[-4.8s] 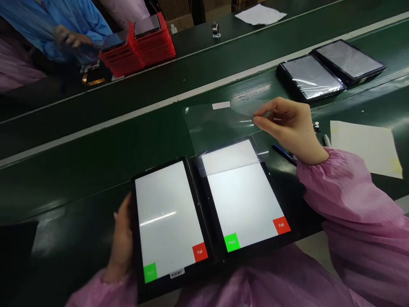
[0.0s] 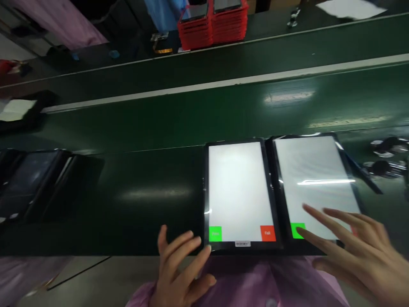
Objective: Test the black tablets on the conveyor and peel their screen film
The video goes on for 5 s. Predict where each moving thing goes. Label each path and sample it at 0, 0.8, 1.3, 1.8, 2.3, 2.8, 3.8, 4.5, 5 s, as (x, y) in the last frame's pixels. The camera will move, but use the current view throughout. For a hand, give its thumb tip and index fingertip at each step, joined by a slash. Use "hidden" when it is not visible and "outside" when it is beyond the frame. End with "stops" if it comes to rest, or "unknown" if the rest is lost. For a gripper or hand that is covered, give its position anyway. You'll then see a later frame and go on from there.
black tablet: (240, 193) (240, 193) (229, 196) (238, 198) (236, 198) (234, 196) (238, 199) stops
black tablet: (316, 188) (316, 188) (310, 197) (314, 180) (313, 186) (314, 194) (322, 197) stops
clear screen film: (316, 188) (316, 188) (310, 197) (314, 180) (313, 186) (314, 194) (322, 197) stops
left hand: (211, 274)/(209, 250) (206, 249)/(210, 213) (204, 135)/(209, 141) (205, 143)/(212, 146) (206, 143)/(213, 145) (206, 141)/(216, 144) (209, 223)/(191, 194) (214, 169)/(219, 161) (211, 162)/(214, 157)
right hand: (327, 260)/(309, 242) (380, 203)/(364, 182) (343, 124)/(301, 132) (335, 142)/(316, 126) (286, 235)/(277, 217) (339, 116)/(303, 135) unknown

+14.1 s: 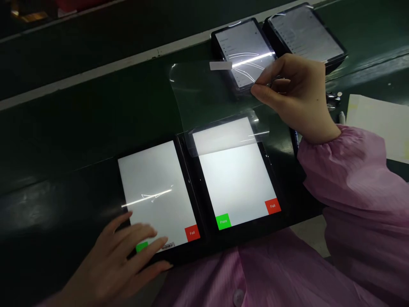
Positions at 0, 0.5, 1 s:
clear screen film: (217, 107) (210, 97) (232, 142)
clear screen film: (158, 196) (158, 196) (117, 156)
right hand: (244, 96)/(258, 91) (244, 77)/(258, 74) (262, 137)/(272, 134)

